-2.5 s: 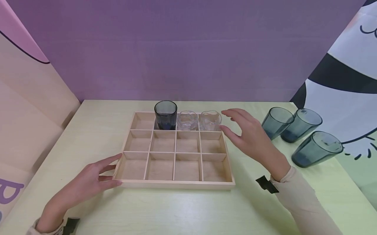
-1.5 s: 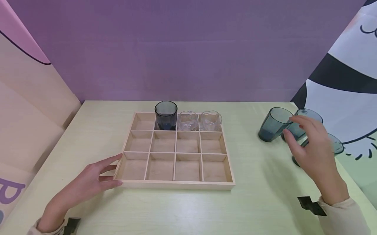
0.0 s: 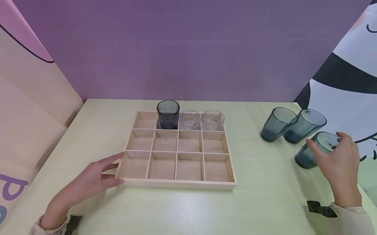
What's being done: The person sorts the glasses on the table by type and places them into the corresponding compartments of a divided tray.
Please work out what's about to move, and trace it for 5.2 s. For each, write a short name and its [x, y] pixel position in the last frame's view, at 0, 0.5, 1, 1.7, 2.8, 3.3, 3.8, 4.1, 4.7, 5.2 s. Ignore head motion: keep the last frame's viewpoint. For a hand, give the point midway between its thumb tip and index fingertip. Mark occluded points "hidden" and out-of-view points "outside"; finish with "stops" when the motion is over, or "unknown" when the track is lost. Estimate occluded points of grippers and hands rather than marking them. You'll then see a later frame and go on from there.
blue-gray glass tumbler: [318, 149] [318, 150] [319, 150] [317, 149] [308, 147] [294, 148] [285, 144] [277, 141] [263, 134] [253, 130]
right hand: [327, 136] [326, 138] [326, 139] [324, 138] [313, 135] [297, 134] [285, 133] [278, 130] [264, 125] [254, 120]

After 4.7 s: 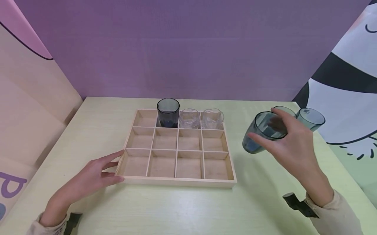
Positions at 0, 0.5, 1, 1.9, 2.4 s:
blue-gray glass tumbler: [264, 132] [254, 128] [232, 124] [200, 119] [181, 116]
right hand: [264, 123] [254, 118] [231, 117] [199, 113] [181, 109]

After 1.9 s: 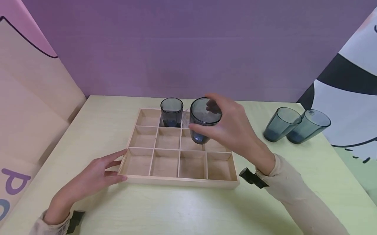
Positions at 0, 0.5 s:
blue-gray glass tumbler: [204, 119] [185, 116]
right hand: [203, 113] [185, 109]

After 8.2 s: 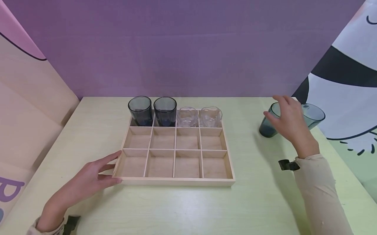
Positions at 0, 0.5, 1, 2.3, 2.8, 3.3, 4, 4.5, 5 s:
blue-gray glass tumbler: [275, 119] [275, 119] [275, 121] [275, 122] [274, 122] [272, 122] [264, 121] [259, 121] [253, 122]
right hand: [273, 105] [274, 108] [273, 111] [273, 113] [271, 114] [270, 113] [261, 113] [256, 113] [251, 113]

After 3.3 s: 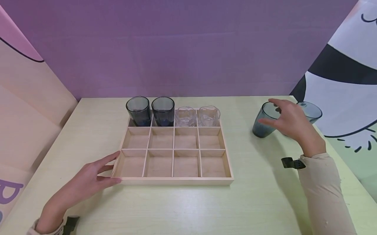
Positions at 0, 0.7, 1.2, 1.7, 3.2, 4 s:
blue-gray glass tumbler: [269, 119] [260, 119] [255, 118] [249, 119] [220, 123] [215, 132]
right hand: [267, 112] [259, 112] [253, 112] [248, 112] [220, 117] [214, 125]

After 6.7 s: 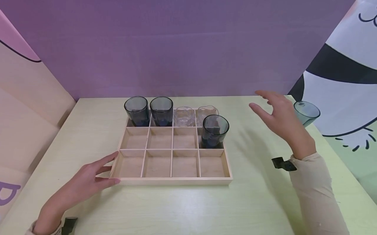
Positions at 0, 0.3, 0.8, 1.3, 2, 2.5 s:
blue-gray glass tumbler: [303, 116] [303, 116] [303, 116] [303, 116] [297, 119] [296, 120]
right hand: [257, 100] [271, 96] [291, 95] [301, 100] [299, 105] [298, 105]

